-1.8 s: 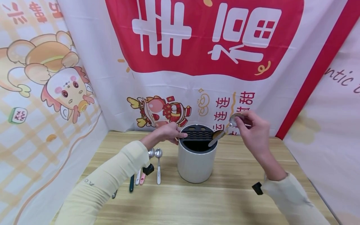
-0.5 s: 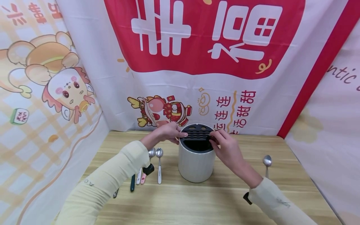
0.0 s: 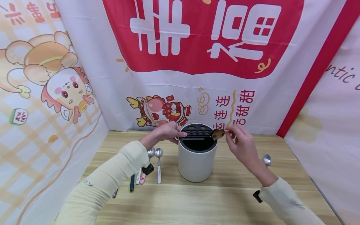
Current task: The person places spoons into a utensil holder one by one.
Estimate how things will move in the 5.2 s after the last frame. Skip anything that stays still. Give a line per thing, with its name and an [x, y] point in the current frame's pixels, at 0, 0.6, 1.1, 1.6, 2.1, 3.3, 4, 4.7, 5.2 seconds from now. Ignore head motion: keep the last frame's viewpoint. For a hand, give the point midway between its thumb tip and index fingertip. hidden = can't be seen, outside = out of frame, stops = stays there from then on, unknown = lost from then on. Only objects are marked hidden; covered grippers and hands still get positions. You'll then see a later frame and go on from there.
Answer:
round steel spoon with pale handle: [267, 162] [267, 162] [267, 162] [267, 162] [267, 162] [266, 168] [264, 161] [253, 151] [245, 146]
right hand: [223, 132] [252, 130] [258, 138] [259, 147] [263, 155] [266, 156] [264, 148] [257, 137] [252, 132]

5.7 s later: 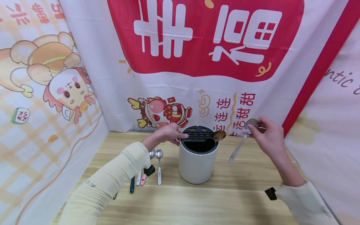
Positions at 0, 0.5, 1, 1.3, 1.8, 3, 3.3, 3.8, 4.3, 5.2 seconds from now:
round steel spoon with pale handle: [244, 139] [232, 130] [221, 130] [217, 132] [213, 135] [213, 137] [217, 139] stops
left hand: [184, 138] [184, 139] [184, 139] [184, 139] [184, 139] [184, 139] [184, 139] [184, 139] [184, 139] [156, 158]
right hand: [246, 126] [237, 118] [225, 118] [218, 122] [211, 130] [207, 134] [222, 121] [216, 132] [211, 139] [210, 139]

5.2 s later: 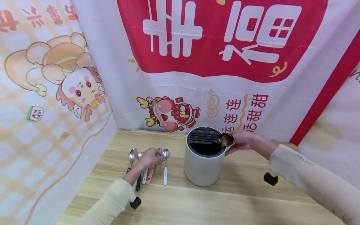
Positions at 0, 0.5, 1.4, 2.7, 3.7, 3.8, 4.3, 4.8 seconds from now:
small steel spoon with white handle: [165, 167] [166, 166] [170, 159] [187, 125] [202, 135] [203, 135] [202, 142] [203, 141]
left hand: [162, 158] [164, 170] [170, 161] [187, 124] [203, 133] [203, 133] [203, 136] [203, 138]

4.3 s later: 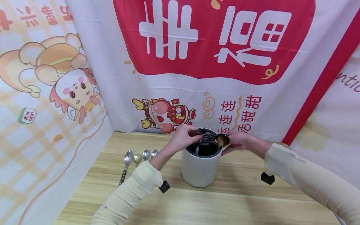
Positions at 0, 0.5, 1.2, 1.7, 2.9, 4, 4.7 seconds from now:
steel spoon with pink handle: [154, 155] [154, 155] [154, 155] [154, 155] [149, 168] [153, 164] [160, 154]
left hand: [199, 137] [200, 139] [197, 139] [176, 135] [147, 172] [153, 166] [162, 153]

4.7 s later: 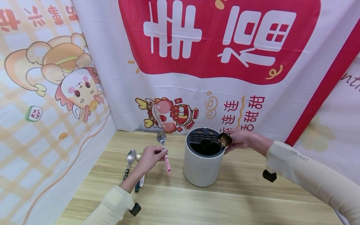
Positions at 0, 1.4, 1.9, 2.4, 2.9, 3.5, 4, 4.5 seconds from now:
steel spoon with pink handle: [165, 153] [184, 130] [192, 133] [198, 139] [198, 139] hidden hidden hidden
left hand: [165, 152] [183, 129] [192, 131] [198, 140] [196, 138] [197, 139] [196, 138] [179, 139]

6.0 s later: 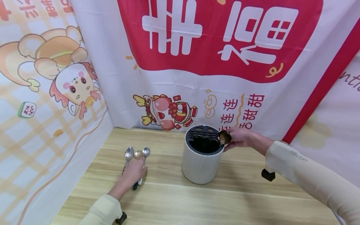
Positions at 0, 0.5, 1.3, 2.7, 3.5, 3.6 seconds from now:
steel spoon with white printed handle: [144, 165] [144, 165] [151, 158] [178, 135] [196, 127] [198, 127]
left hand: [142, 164] [141, 168] [149, 162] [172, 133] [189, 125] [190, 126]

